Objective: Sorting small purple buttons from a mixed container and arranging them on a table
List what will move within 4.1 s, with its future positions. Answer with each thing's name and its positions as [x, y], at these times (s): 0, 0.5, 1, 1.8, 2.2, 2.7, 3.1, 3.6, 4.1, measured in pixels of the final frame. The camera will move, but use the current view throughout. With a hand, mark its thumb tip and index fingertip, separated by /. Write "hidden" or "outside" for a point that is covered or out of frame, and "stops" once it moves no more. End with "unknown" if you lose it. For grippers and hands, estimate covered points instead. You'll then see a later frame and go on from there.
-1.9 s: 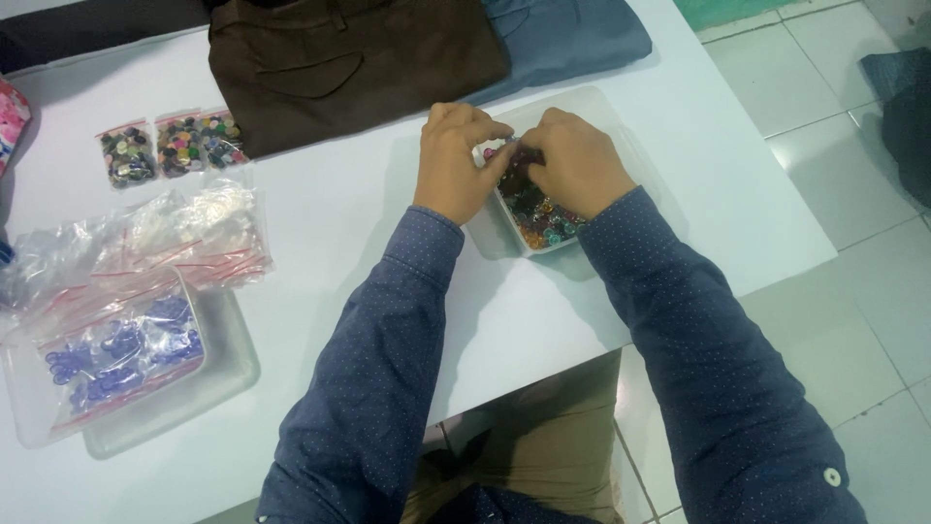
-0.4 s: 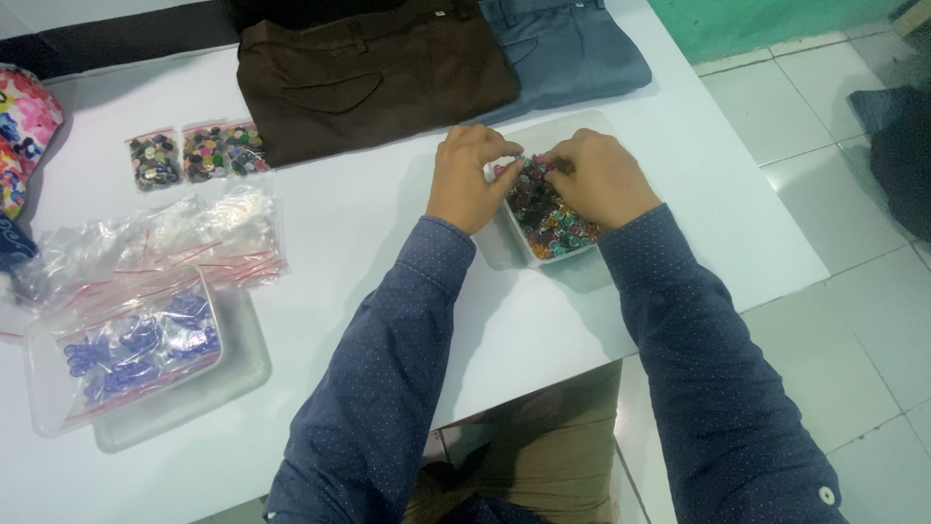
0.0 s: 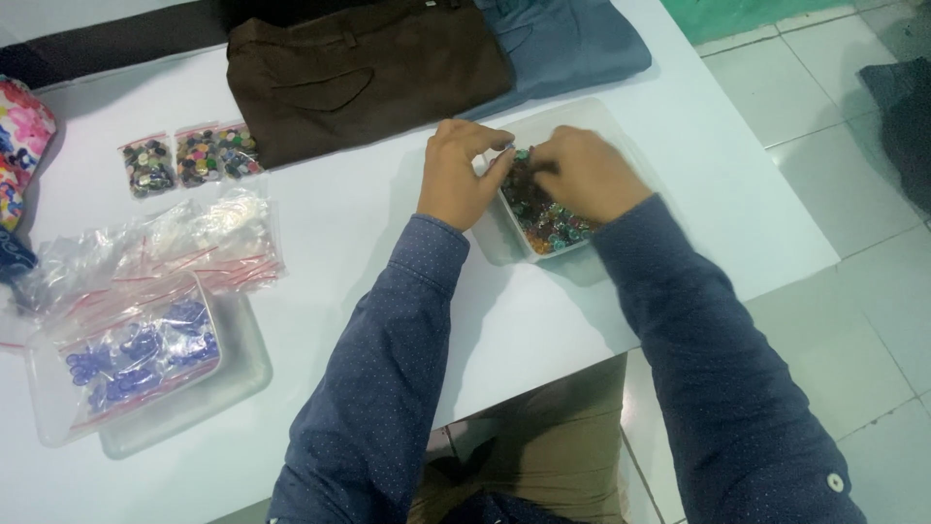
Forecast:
left hand: [511, 151]/[513, 139] [516, 160]/[517, 147] [511, 164]/[514, 147] [443, 171]/[450, 152] [343, 209]/[342, 198] [354, 205]/[355, 199] [355, 209]/[350, 192] [352, 209]/[349, 195] [346, 216]/[334, 190]
right hand: [540, 169]/[529, 159] [573, 152]/[564, 142] [548, 164]/[541, 153] [455, 166]/[447, 153] [365, 200]/[353, 187] [365, 200]/[361, 197] [367, 203]/[362, 192] [365, 203]/[359, 194] [377, 206]/[371, 184]

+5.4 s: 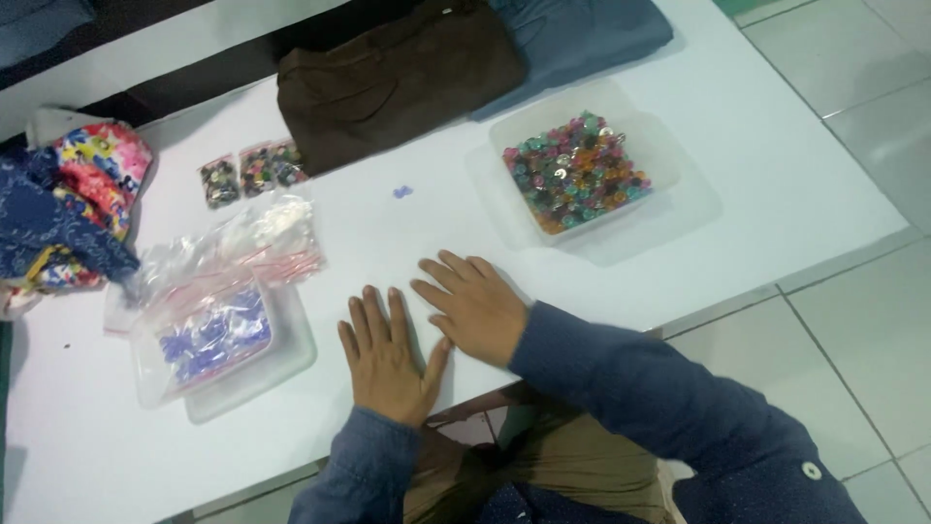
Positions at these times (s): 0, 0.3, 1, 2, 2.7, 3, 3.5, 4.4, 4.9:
left hand: [453, 345]/[394, 294] [517, 368]/[469, 296] [582, 172]/[601, 127] [541, 169]/[546, 151] [536, 162]/[548, 140] [540, 163]/[548, 141] [552, 131]/[568, 117] [538, 155]/[548, 145] [541, 146]/[553, 135]
right hand: [432, 322]/[412, 288] [489, 347]/[474, 293] [627, 130]/[605, 123] [586, 144]/[580, 135] [584, 146]/[568, 133] [581, 135]/[574, 135] [568, 118]/[561, 73] [578, 139]/[556, 116] [568, 140]/[548, 126]

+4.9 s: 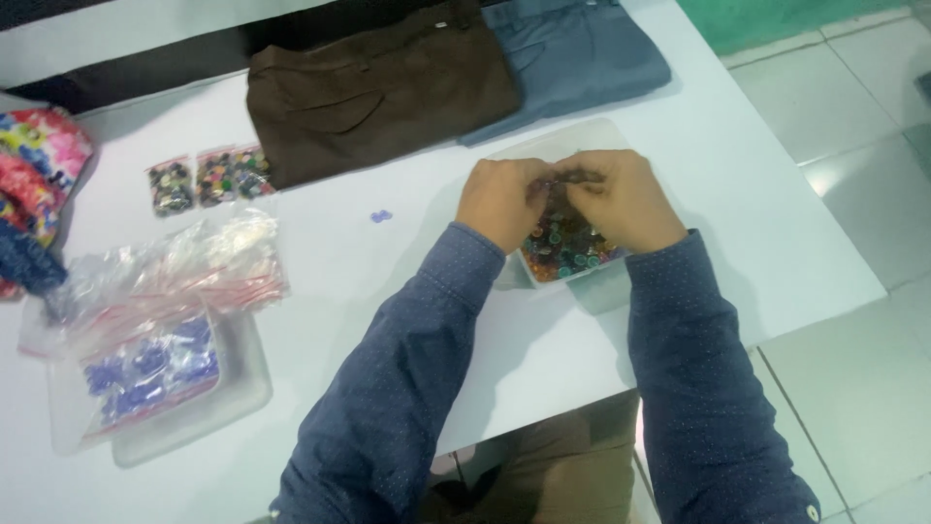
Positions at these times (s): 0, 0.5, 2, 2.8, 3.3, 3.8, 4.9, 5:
left hand: [538, 188]/[552, 176] [484, 189]/[495, 165] [371, 235]/[364, 226] [376, 232]/[363, 223] [398, 256]/[400, 239] [498, 272]/[526, 240] [502, 227]/[526, 216] [521, 215]/[533, 207]
right hand: [569, 187]/[549, 169] [504, 178]/[498, 161] [381, 231]/[384, 221] [385, 232]/[386, 226] [422, 282]/[417, 273] [575, 269]/[593, 286] [642, 181]/[613, 176] [626, 194]/[601, 181]

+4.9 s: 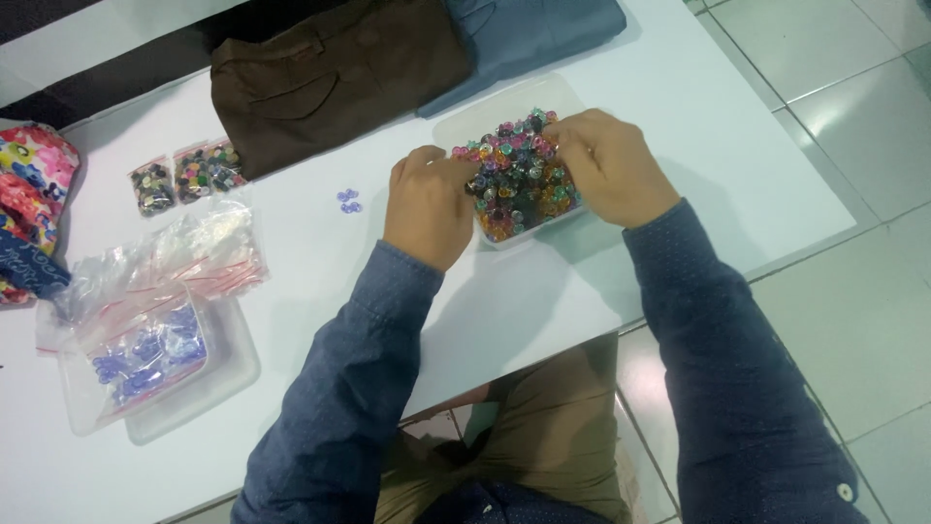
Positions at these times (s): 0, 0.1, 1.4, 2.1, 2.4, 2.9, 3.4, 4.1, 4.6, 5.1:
left hand: [449, 195]/[473, 183] [468, 182]/[481, 173] [482, 208]/[492, 183] [493, 221]/[514, 198] [472, 188]/[478, 165] [525, 173]/[542, 146] [466, 184]/[482, 178] [487, 168]/[491, 161] [478, 155]/[474, 141] [489, 165]/[492, 158]
right hand: [570, 135]/[547, 133] [558, 150]/[536, 139] [551, 171]/[519, 142] [557, 168]/[526, 161] [519, 191]/[502, 170] [534, 202]/[539, 212] [542, 185]/[526, 185] [545, 178]/[533, 165] [540, 179]/[536, 159] [527, 177]/[516, 169]

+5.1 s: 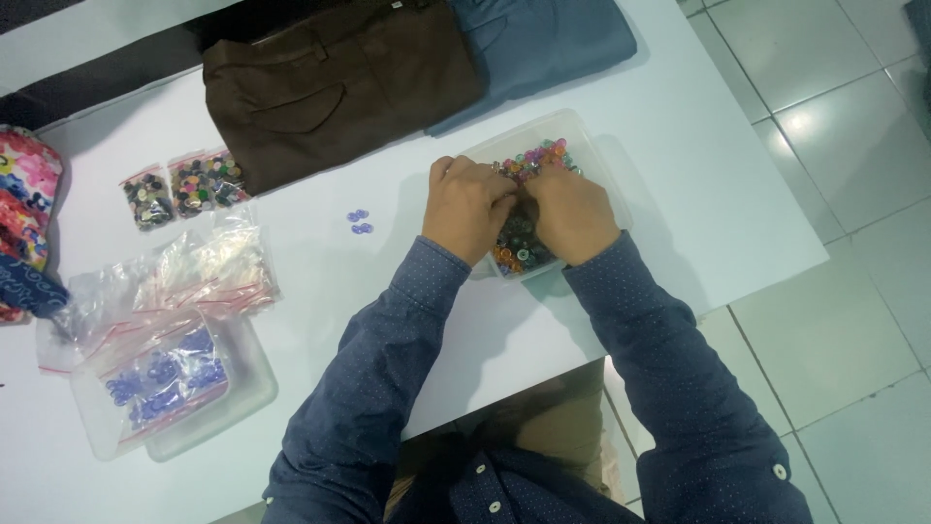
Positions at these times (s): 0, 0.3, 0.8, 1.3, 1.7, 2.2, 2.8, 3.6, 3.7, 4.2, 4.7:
small purple button: hidden hidden hidden [400, 250] [356, 260] [354, 240] stops
small purple button: hidden hidden hidden [412, 238] [379, 254] [361, 238] [362, 235] [370, 241] stops
left hand: [509, 200]/[511, 193] [508, 198]/[516, 180] [474, 206]/[487, 194] [389, 260]/[390, 247] [344, 270]/[343, 263] [343, 252]/[344, 247] [346, 252]/[343, 245] [345, 267]/[345, 264] [353, 274]/[354, 272] [417, 288]/[429, 278] [457, 251]/[469, 236]
right hand: [543, 209]/[531, 198] [525, 201]/[515, 183] [500, 204]/[490, 186] [401, 260]/[390, 245] [368, 267]/[362, 259] [353, 251]/[350, 243] [354, 246]/[354, 240] [373, 264]/[365, 249] [381, 273]/[374, 255] [436, 334]/[425, 311] [500, 245]/[479, 212]

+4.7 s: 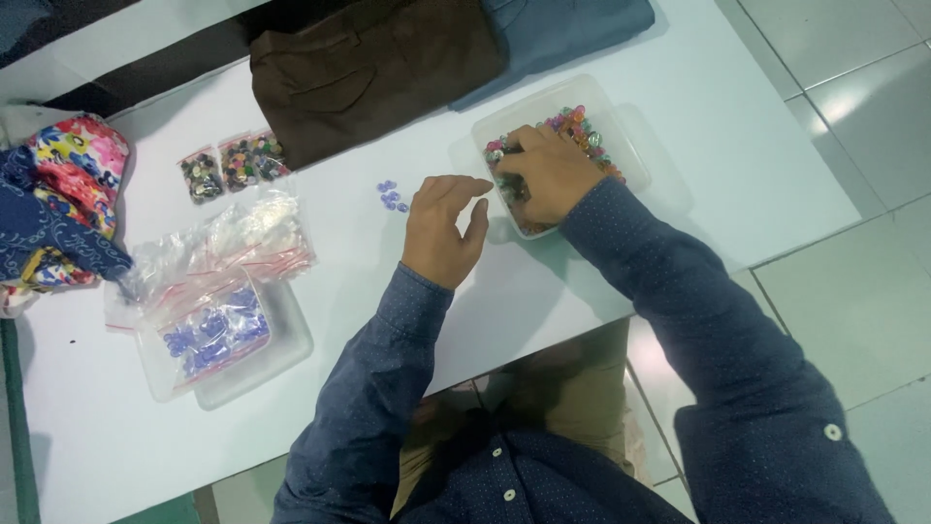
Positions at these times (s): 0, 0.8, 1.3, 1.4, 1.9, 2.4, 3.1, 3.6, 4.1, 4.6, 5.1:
left hand: [479, 203]/[491, 188] [529, 181]/[534, 181] [523, 165]/[526, 161] [538, 163]/[544, 153] [522, 165]/[528, 177] [560, 196]/[552, 171] [503, 172]/[513, 163] [503, 181]/[511, 181] [546, 120]/[547, 121] [496, 142]/[505, 130] [495, 151]/[502, 146]
right hand: [521, 207]/[501, 177] [598, 154]/[583, 144] [602, 151]/[589, 134] [604, 146]/[590, 130] [627, 137]/[609, 103] [623, 138]/[608, 104] [574, 174]/[566, 159] [552, 161]/[550, 149] [557, 132]/[546, 120] [546, 160]/[530, 144] [564, 142]/[554, 142]

